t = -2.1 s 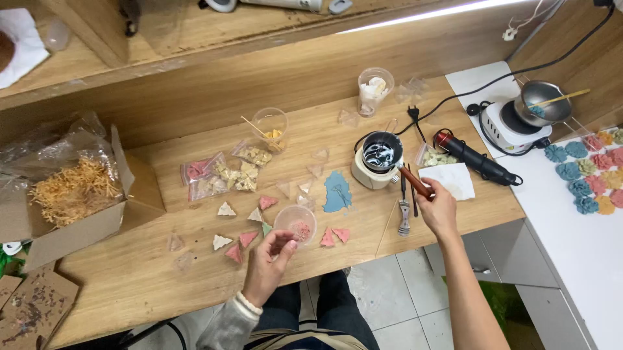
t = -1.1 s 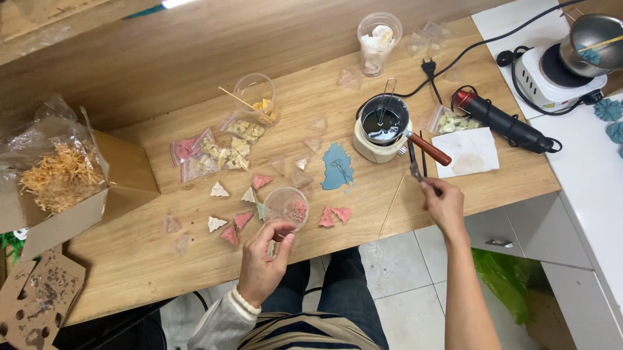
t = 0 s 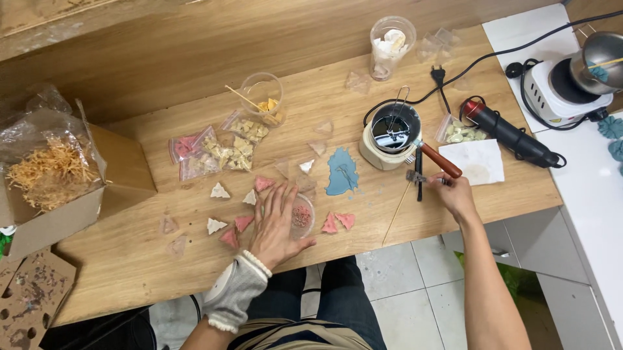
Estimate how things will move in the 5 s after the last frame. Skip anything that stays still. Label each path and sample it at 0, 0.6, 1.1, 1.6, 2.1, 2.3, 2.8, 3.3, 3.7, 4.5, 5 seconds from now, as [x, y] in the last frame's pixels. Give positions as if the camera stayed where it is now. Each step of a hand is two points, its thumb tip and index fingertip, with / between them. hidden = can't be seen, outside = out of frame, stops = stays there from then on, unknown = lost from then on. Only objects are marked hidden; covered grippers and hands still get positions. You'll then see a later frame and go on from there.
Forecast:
clear plastic cup with pink residue: [298, 216] [307, 183] [355, 91] [356, 93] [349, 95] stops
small metal scraper: [422, 179] [426, 181] [395, 192] [379, 198] [366, 198] [363, 197] [368, 195] [378, 205] [376, 203] [369, 204] [361, 201]
left hand: [315, 246]/[294, 185] [314, 208]/[297, 150] [358, 116]/[356, 60] [359, 121]/[352, 66] [361, 109]/[350, 67] [326, 168]/[324, 155] [355, 199]/[353, 189] [338, 172]/[333, 168] [395, 133]/[395, 126] [339, 210]/[342, 199] [335, 203]/[337, 185]
right hand: [431, 180]/[430, 182] [431, 181]/[434, 182] [397, 190]/[402, 192] [380, 196]/[382, 201] [368, 197]/[369, 203] [364, 197]/[366, 203] [374, 196]/[371, 204] [384, 208]/[379, 215] [384, 207]/[378, 215] [375, 205]/[375, 208] [366, 202]/[362, 207]

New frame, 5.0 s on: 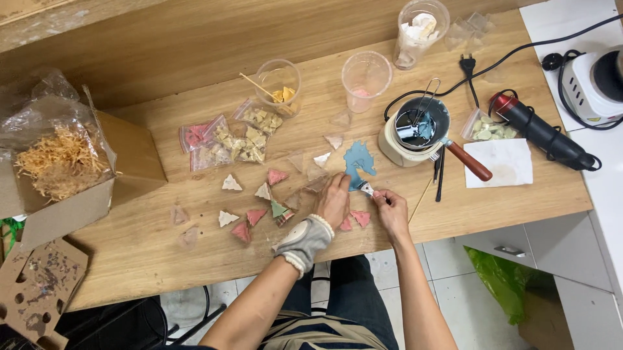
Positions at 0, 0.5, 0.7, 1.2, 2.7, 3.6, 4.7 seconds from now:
small metal scraper: [371, 192] [389, 193] [395, 195] [382, 198] [385, 197] [357, 191] [394, 200]
left hand: [344, 192]/[347, 175] [346, 168]/[339, 166] [351, 145]/[344, 146] [386, 138]/[382, 121] [377, 137]/[370, 133] [330, 201]/[329, 194] [428, 129]/[432, 101]
right hand: [376, 192]/[371, 197] [396, 198]/[390, 204] [402, 201]/[396, 206] [390, 200]/[386, 205] [392, 202]/[387, 208] [361, 192]/[361, 198] [403, 204]/[396, 211]

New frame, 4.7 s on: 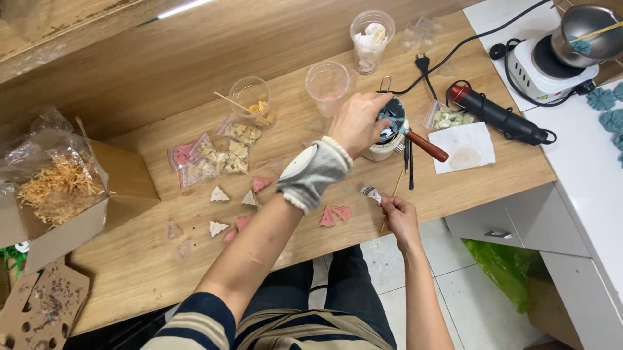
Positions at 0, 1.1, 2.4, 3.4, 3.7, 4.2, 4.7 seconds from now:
small metal scraper: [376, 196] [368, 200] [374, 202] [376, 196] [367, 192] [367, 187] [382, 201]
pink wax tree: [342, 213] [342, 213] hidden hidden hidden [313, 219] [312, 220]
left hand: [389, 122]/[389, 97] [307, 215]/[306, 209] [315, 232]/[316, 212] [315, 228]/[316, 214] [317, 221]/[319, 207] [308, 223]/[310, 211] [307, 226]/[305, 213]
right hand: [384, 198]/[378, 206] [376, 204]/[374, 209] [380, 201]/[381, 205] [379, 193]/[385, 198] [371, 188]/[375, 193] [369, 185]/[372, 189] [384, 200]/[386, 203]

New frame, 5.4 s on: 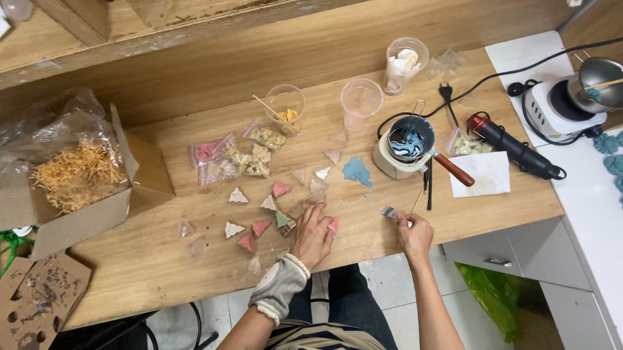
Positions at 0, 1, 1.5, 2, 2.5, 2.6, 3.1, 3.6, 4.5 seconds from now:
small metal scraper: [395, 216] [424, 190] [422, 191] [400, 221] [390, 190] [405, 198] [397, 208] [408, 199] [381, 196]
left hand: [331, 233]/[333, 219] [346, 233]/[346, 220] [350, 240]/[350, 227] [347, 245]/[348, 231] [344, 245]/[344, 232] [345, 244]/[345, 230] [343, 243]/[344, 229] [340, 239]/[340, 226] [342, 226]/[343, 213]
right hand: [399, 213]/[402, 219] [430, 191]/[429, 193] [431, 194]/[430, 196] [406, 222]/[410, 223] [397, 192]/[400, 193] [406, 198]/[409, 198] [401, 208]/[405, 209] [413, 201]/[414, 206] [387, 198]/[389, 201]

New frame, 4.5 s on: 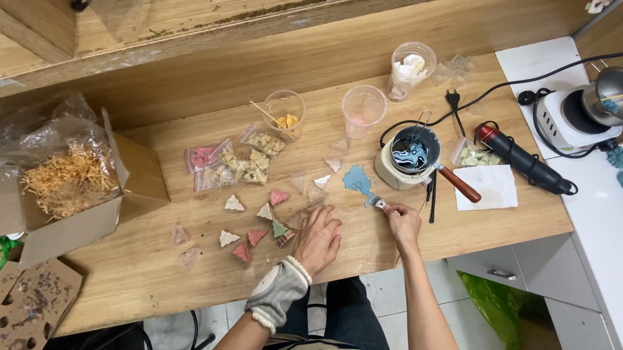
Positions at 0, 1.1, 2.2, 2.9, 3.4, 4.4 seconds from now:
small metal scraper: [381, 204] [380, 209] [392, 205] [368, 184] [371, 184] [390, 202]
thin blue wax sheet: [356, 180] [362, 177] hidden [351, 166] [361, 172] hidden
left hand: [338, 238]/[339, 224] [355, 181]/[354, 177] [401, 152]/[414, 143] [337, 167]/[336, 155] [355, 181]/[357, 170] [419, 139]/[420, 129]
right hand: [387, 206]/[389, 209] [387, 212]/[382, 218] [399, 208]/[394, 215] [373, 184]/[374, 189] [377, 187]/[375, 191] [397, 208]/[392, 213]

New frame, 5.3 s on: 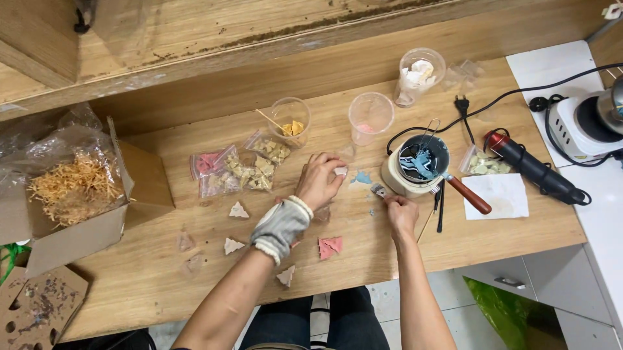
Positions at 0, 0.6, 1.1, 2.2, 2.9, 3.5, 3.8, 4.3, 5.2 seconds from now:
small metal scraper: [383, 194] [374, 190] [386, 189] [406, 230] [389, 231] [375, 221] [367, 241] [360, 238] [372, 217]
thin blue wax sheet: [362, 178] [368, 180] [385, 181] hidden hidden hidden hidden hidden hidden
left hand: [344, 175]/[343, 164] [356, 185]/[362, 174] [371, 188]/[378, 176] [341, 178]/[341, 166] [336, 270]/[338, 260] [329, 269]/[329, 259] [327, 267]/[327, 258] [316, 267]/[317, 256] [320, 266]/[320, 256]
right hand: [388, 197]/[388, 201] [378, 189]/[375, 194] [393, 196]/[387, 201] [415, 236]/[412, 232] [396, 237]/[394, 237] [376, 224]/[374, 228] [369, 244]/[367, 248] [363, 242]/[360, 248] [374, 223]/[371, 227]

